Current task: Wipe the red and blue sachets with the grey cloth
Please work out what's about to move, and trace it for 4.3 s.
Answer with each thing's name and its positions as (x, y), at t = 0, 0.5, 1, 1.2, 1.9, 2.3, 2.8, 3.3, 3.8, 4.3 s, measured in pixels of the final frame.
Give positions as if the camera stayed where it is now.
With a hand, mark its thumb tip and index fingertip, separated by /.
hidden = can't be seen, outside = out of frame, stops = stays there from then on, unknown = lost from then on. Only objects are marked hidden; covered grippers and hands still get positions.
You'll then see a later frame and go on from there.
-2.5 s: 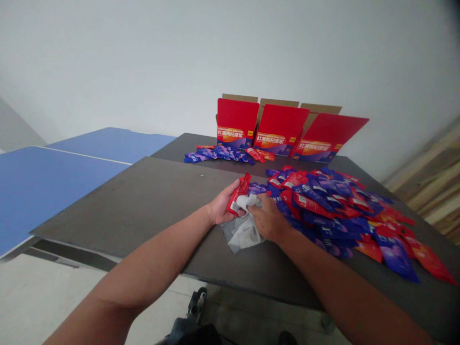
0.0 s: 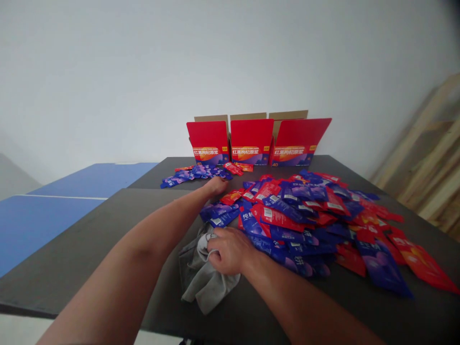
grey cloth: (207, 275) (206, 276) (207, 274) (207, 271) (209, 271) (209, 270) (211, 265) (220, 255) (218, 252) (212, 257)
blue sachet: hidden hidden (204, 176) (194, 190) (175, 197) (178, 196) (206, 215) (206, 228) (203, 222) (205, 226)
left hand: (227, 181)/(226, 185) (218, 175)/(212, 178) (209, 173)/(206, 173) (191, 189)/(194, 189) (174, 189)/(164, 181) (187, 196)/(185, 194) (207, 207)/(216, 205) (209, 209)/(220, 214) (202, 203)/(218, 215) (202, 201)/(220, 221)
right hand: (212, 254)/(212, 254) (209, 257)/(211, 254) (211, 255)/(212, 255) (213, 253)/(212, 253) (217, 250)/(215, 252) (217, 250)/(211, 248) (217, 244)/(205, 236) (226, 229)/(220, 216) (226, 227)/(221, 211) (219, 238)/(210, 224)

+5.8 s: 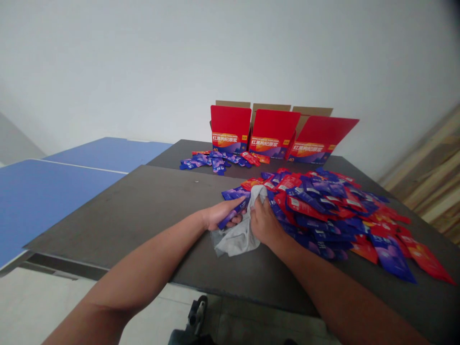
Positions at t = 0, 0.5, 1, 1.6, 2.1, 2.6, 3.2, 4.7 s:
grey cloth: (241, 231) (240, 229) (239, 232) (244, 228) (235, 235) (242, 232) (238, 233) (234, 254)
blue sachet: (233, 212) (221, 190) (228, 192) (234, 207) (231, 198) (236, 206) (229, 198) (222, 189)
left hand: (245, 196)/(244, 213) (222, 180)/(226, 182) (231, 190)/(233, 181) (238, 196)/(246, 192) (230, 183)/(246, 192) (235, 185)/(252, 199) (227, 181)/(244, 191) (230, 185)/(231, 182)
right hand: (253, 209)/(253, 193) (253, 209)/(251, 193) (251, 213)/(245, 196) (256, 210)/(249, 196) (244, 221)/(233, 216) (251, 213)/(244, 200) (247, 217)/(236, 208) (243, 235)/(239, 237)

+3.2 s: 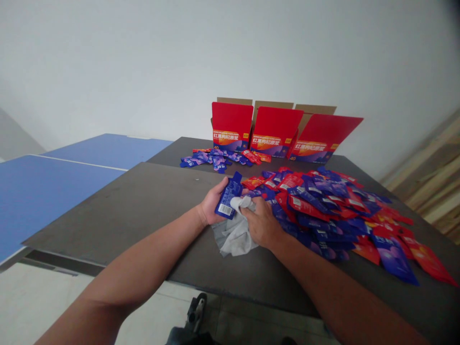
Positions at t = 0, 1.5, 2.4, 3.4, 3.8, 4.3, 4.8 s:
grey cloth: (238, 232) (234, 253) (232, 256) (233, 255) (234, 251) (237, 231) (241, 241)
blue sachet: (229, 196) (222, 187) (258, 194) hidden hidden hidden hidden
blue sachet: hidden hidden hidden (217, 159) (221, 161) (244, 192) (244, 188)
left hand: (227, 179)/(244, 189) (231, 183)/(232, 180) (269, 192)/(262, 178) (225, 164)/(207, 155) (226, 169)/(214, 159) (239, 207)/(238, 180) (246, 203)/(246, 187)
right hand: (247, 216)/(236, 207) (243, 234)/(239, 236) (239, 238)/(238, 242) (240, 241)/(240, 245) (241, 231)/(231, 217) (257, 196)/(264, 187) (259, 197)/(256, 195)

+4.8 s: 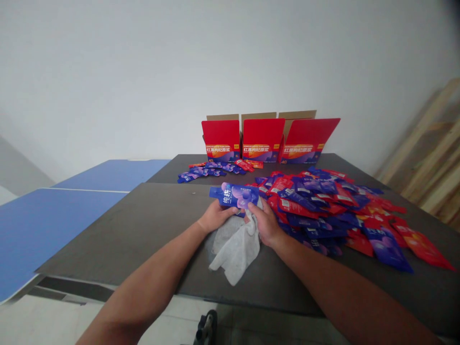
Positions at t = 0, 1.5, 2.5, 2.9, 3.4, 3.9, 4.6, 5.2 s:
grey cloth: (236, 247) (240, 241) (238, 243) (240, 239) (237, 244) (243, 238) (237, 242) (240, 241)
blue sachet: (236, 196) (232, 210) (231, 214) (231, 210) (227, 203) (229, 210) (223, 197) (232, 213)
left hand: (239, 211)/(239, 196) (231, 199)/(240, 205) (237, 199)/(240, 211) (234, 209)/(240, 214) (227, 197)/(240, 194) (229, 203)/(244, 204) (226, 192)/(229, 189) (233, 202)/(241, 201)
right hand: (249, 204)/(248, 202) (250, 213)/(243, 199) (243, 219)/(237, 208) (252, 209)/(251, 193) (243, 224)/(229, 217) (253, 214)/(249, 197) (245, 219)/(235, 208) (248, 216)/(242, 203)

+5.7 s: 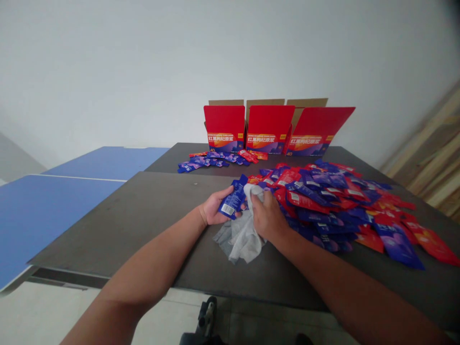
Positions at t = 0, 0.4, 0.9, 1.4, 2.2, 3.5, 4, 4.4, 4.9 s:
grey cloth: (245, 232) (242, 241) (246, 234) (244, 240) (239, 253) (240, 255) (242, 256) (240, 253) (240, 251)
blue sachet: (234, 197) (237, 197) (241, 209) (222, 186) (259, 188) hidden hidden hidden hidden
blue sachet: (187, 168) (187, 168) (187, 168) (187, 168) (187, 168) (187, 165) (179, 165) (180, 170) (197, 182)
left hand: (234, 187)/(246, 193) (231, 181)/(250, 200) (253, 205)/(249, 213) (225, 183)/(233, 186) (262, 199)/(257, 181) (193, 169)/(176, 166) (178, 164)/(171, 164) (174, 167)/(172, 169) (207, 185)/(201, 181)
right hand: (255, 207)/(248, 193) (243, 219)/(231, 211) (257, 206)/(256, 191) (248, 217)/(239, 206) (241, 237)/(241, 240) (248, 242)/(246, 244) (245, 239)/(245, 242) (242, 235)/(241, 238) (244, 233)/(241, 238)

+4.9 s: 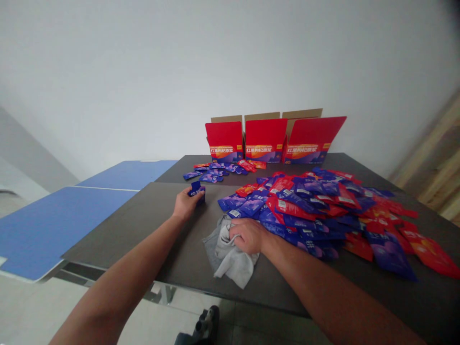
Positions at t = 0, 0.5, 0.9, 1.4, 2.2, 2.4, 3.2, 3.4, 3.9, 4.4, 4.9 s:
grey cloth: (232, 256) (234, 252) (234, 255) (241, 243) (234, 251) (236, 250) (233, 250) (232, 253) (238, 242) (239, 239) (236, 248)
blue sachet: (196, 191) (215, 205) (219, 205) (222, 218) (219, 209) (222, 213) (219, 211) (221, 208) (221, 218) (216, 199) (223, 197)
left hand: (205, 193)/(201, 190) (217, 194)/(227, 195) (220, 191)/(237, 194) (230, 205)/(238, 204) (222, 191)/(238, 201) (224, 193)/(241, 206) (224, 192)/(233, 206) (226, 193)/(233, 210) (236, 202)/(237, 214) (218, 192)/(221, 189) (222, 191)/(226, 191)
right hand: (237, 239)/(235, 243) (235, 231)/(225, 221) (237, 232)/(225, 229) (245, 218)/(238, 205) (236, 234)/(224, 230) (238, 227)/(227, 220) (237, 227)/(229, 221) (234, 233)/(224, 229) (246, 217)/(243, 203) (248, 215)/(245, 201) (242, 225)/(229, 219)

